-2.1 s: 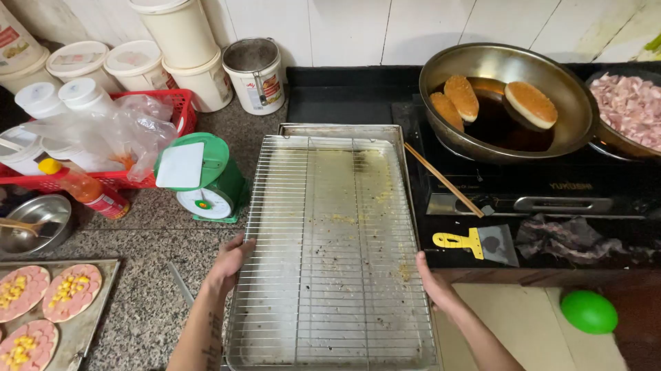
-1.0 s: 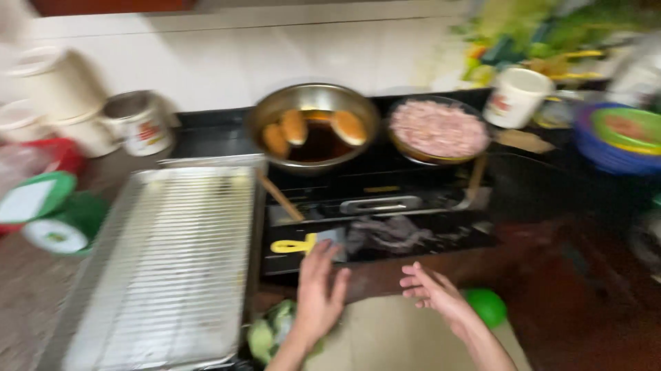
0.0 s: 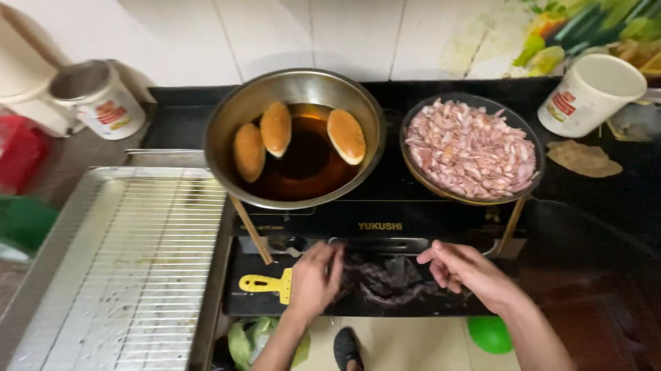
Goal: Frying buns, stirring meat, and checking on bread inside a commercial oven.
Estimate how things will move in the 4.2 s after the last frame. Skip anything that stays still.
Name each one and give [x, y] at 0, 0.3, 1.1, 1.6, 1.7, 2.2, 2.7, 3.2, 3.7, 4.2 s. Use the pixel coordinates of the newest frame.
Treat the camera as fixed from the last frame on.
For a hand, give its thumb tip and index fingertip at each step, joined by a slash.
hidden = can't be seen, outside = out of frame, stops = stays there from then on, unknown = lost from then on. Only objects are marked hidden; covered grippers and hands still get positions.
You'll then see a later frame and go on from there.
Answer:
wooden chopstick: [250, 231] [250, 231] [231, 250] [363, 210] [364, 197] [317, 126] [260, 112] [283, 128] [293, 133] [291, 125]
wooden chopstick: [253, 230] [253, 230] [237, 248] [370, 210] [371, 196] [323, 124] [400, 84] [394, 91] [381, 103] [380, 101]
left hand: [339, 255]/[341, 250] [328, 242]/[328, 236] [249, 314]/[270, 313] [380, 278]/[339, 240] [399, 228]/[380, 196] [326, 143]/[311, 106] [259, 120]/[262, 115] [277, 130]/[283, 127] [288, 136]/[296, 134] [275, 125]/[287, 127]
right hand: [437, 245]/[420, 265] [447, 237]/[440, 264] [386, 255]/[373, 273] [359, 204]/[352, 225] [362, 186]/[349, 207] [337, 125]/[325, 115] [388, 82]/[387, 76] [390, 88]/[388, 90] [374, 92]/[380, 103] [374, 93]/[379, 102]

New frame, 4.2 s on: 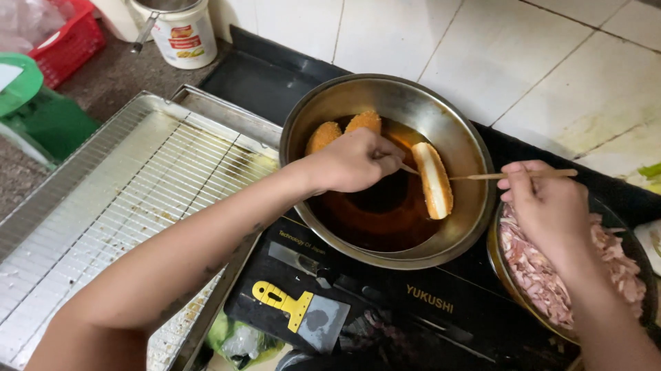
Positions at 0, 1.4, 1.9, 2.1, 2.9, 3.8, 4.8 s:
wooden chopstick: [403, 166] [363, 129] [359, 131] [360, 131] [349, 118] hidden [445, 219]
wooden chopstick: [510, 175] [454, 144] [464, 137] [462, 138] [478, 144] [508, 193] [511, 214]
oval fried bun: [364, 125] [372, 143] [377, 145] [377, 147] [386, 141] [390, 134] [390, 134]
left hand: [391, 164]/[398, 167] [348, 139]/[355, 133] [345, 133]/[349, 130] [344, 133]/[348, 128] [359, 127]/[364, 119] [377, 192]/[385, 180] [409, 270]/[420, 239]
right hand: [516, 169]/[509, 177] [460, 135]/[447, 147] [470, 123]/[452, 141] [469, 125]/[448, 145] [482, 136]/[463, 149] [483, 185]/[477, 178] [488, 230]/[489, 213]

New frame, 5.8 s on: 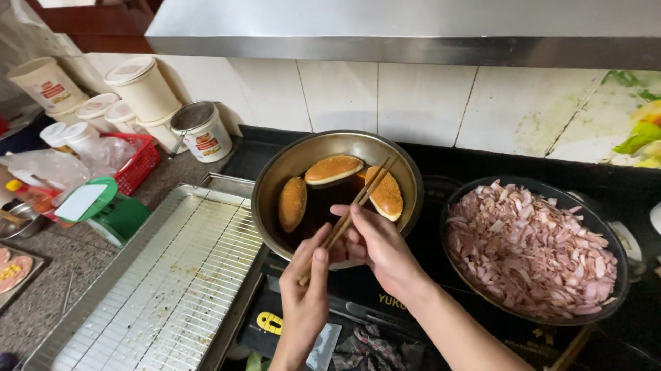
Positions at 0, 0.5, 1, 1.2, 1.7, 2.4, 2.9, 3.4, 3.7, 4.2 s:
wooden chopstick: [343, 222] [335, 219] [339, 212] [314, 196] [328, 180] [331, 184] [332, 175] [325, 177] [322, 181] [317, 189]
wooden chopstick: [349, 223] [339, 222] [341, 214] [318, 199] [331, 185] [328, 190] [330, 182] [331, 176] [330, 182] [327, 189]
oval fried bun: [334, 169] [334, 169] [334, 169] [334, 169] [334, 169] [334, 161] [342, 153] [343, 136] [340, 136] [335, 141]
left hand: [325, 252]/[330, 228] [294, 251]/[313, 235] [335, 204]/[341, 217] [316, 185]/[332, 201] [344, 189]/[336, 186] [330, 188]/[326, 182] [331, 181]/[333, 172] [329, 182]/[339, 169] [334, 185]/[336, 163] [332, 196]/[334, 168]
right hand: [356, 211]/[334, 213] [342, 213]/[323, 222] [351, 201]/[337, 211] [356, 198]/[325, 203] [399, 200]/[381, 206] [430, 202]/[412, 208] [427, 206]/[410, 214] [426, 211]/[408, 218] [423, 216]/[405, 224] [426, 223]/[408, 231]

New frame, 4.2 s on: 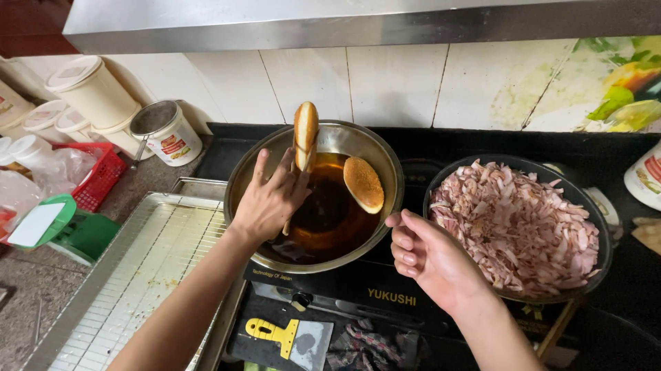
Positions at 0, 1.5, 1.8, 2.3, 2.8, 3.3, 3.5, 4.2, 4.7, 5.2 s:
wooden chopstick: [290, 188] [297, 213] [298, 227] [229, 225] [162, 262] [210, 248] [208, 245] [136, 303] [146, 298] [83, 289]
wooden chopstick: [301, 187] [308, 209] [310, 220] [242, 222] [166, 263] [214, 251] [211, 246] [145, 301] [152, 293] [90, 289]
oval fried bun: [305, 134] [304, 151] [301, 164] [234, 147] [168, 220] [205, 235] [209, 233] [214, 229] stops
left hand: [307, 193]/[306, 163] [316, 216]/[309, 188] [319, 230]/[310, 203] [255, 221]/[244, 193] [163, 274]/[160, 254] [213, 253]/[212, 247] [223, 254]/[205, 254] [141, 304]/[149, 298] [150, 295]/[157, 290] [84, 283]/[98, 280]
right hand: [407, 216]/[389, 225] [438, 245]/[423, 256] [445, 255]/[430, 268] [385, 255]/[372, 266] [313, 240]/[304, 248] [323, 247]/[311, 253] [320, 247]/[311, 252] [263, 235]/[254, 244] [281, 245]/[272, 254] [338, 249]/[327, 257]

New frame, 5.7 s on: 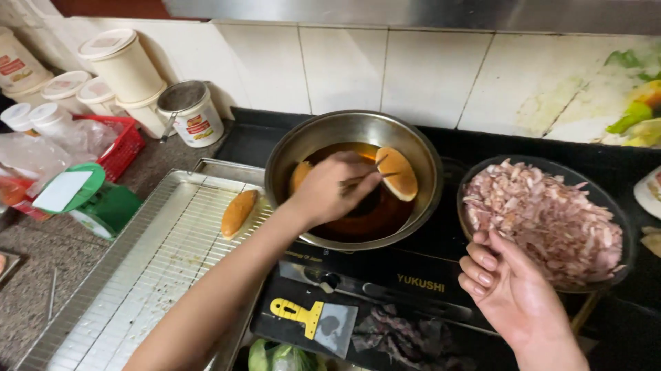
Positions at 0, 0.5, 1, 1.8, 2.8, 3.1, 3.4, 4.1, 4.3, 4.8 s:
wooden chopstick: [364, 173] [391, 169] [376, 172] [346, 157] [348, 161] [348, 162] [348, 158] [348, 153] [346, 150] [343, 162]
wooden chopstick: [372, 178] [399, 178] [384, 182] [349, 167] [350, 170] [350, 170] [352, 167] [350, 159] [350, 157] [351, 165]
oval fried bun: [397, 173] [398, 172] [382, 172] [359, 156] [339, 147] [341, 144] [343, 142] [352, 126] stops
left hand: [377, 178]/[376, 175] [403, 176]/[398, 180] [385, 184]/[378, 186] [355, 162]/[350, 164] [348, 166]/[342, 161] [351, 169]/[344, 158] [348, 164]/[344, 155] [350, 156]/[354, 144] [342, 161]/[355, 151] [357, 170]/[359, 144]
right hand: [495, 236]/[482, 239] [523, 242]/[507, 243] [510, 232]/[498, 234] [503, 226]/[491, 229] [528, 242]/[513, 242] [525, 243]/[511, 243] [524, 243]/[510, 244] [522, 248]/[509, 248] [523, 249]/[510, 250] [504, 242]/[492, 245]

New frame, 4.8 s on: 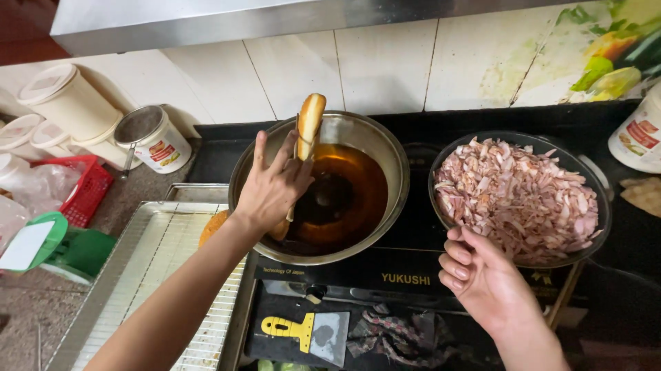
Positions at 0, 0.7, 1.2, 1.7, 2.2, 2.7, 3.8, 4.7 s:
wooden chopstick: [294, 173] [286, 182] [282, 183] [279, 182] [273, 181] [270, 180] [166, 251] [112, 243]
wooden chopstick: [304, 175] [295, 183] [291, 183] [290, 184] [284, 182] [280, 181] [173, 254] [118, 245]
oval fried bun: [308, 126] [296, 139] [291, 140] [288, 138] [282, 138] [277, 136] [152, 237] [140, 240]
left hand: [310, 179]/[308, 152] [300, 187]/[299, 153] [298, 189]/[295, 156] [296, 188]/[291, 160] [292, 188]/[285, 163] [288, 188]/[281, 162] [199, 274]/[166, 256] [125, 238]/[128, 246]
right hand: [466, 231]/[454, 237] [469, 236]/[458, 242] [464, 235]/[454, 239] [463, 234]/[454, 240] [456, 233]/[446, 239] [448, 229]/[439, 236] [357, 231]/[346, 242] [319, 233]/[308, 243]

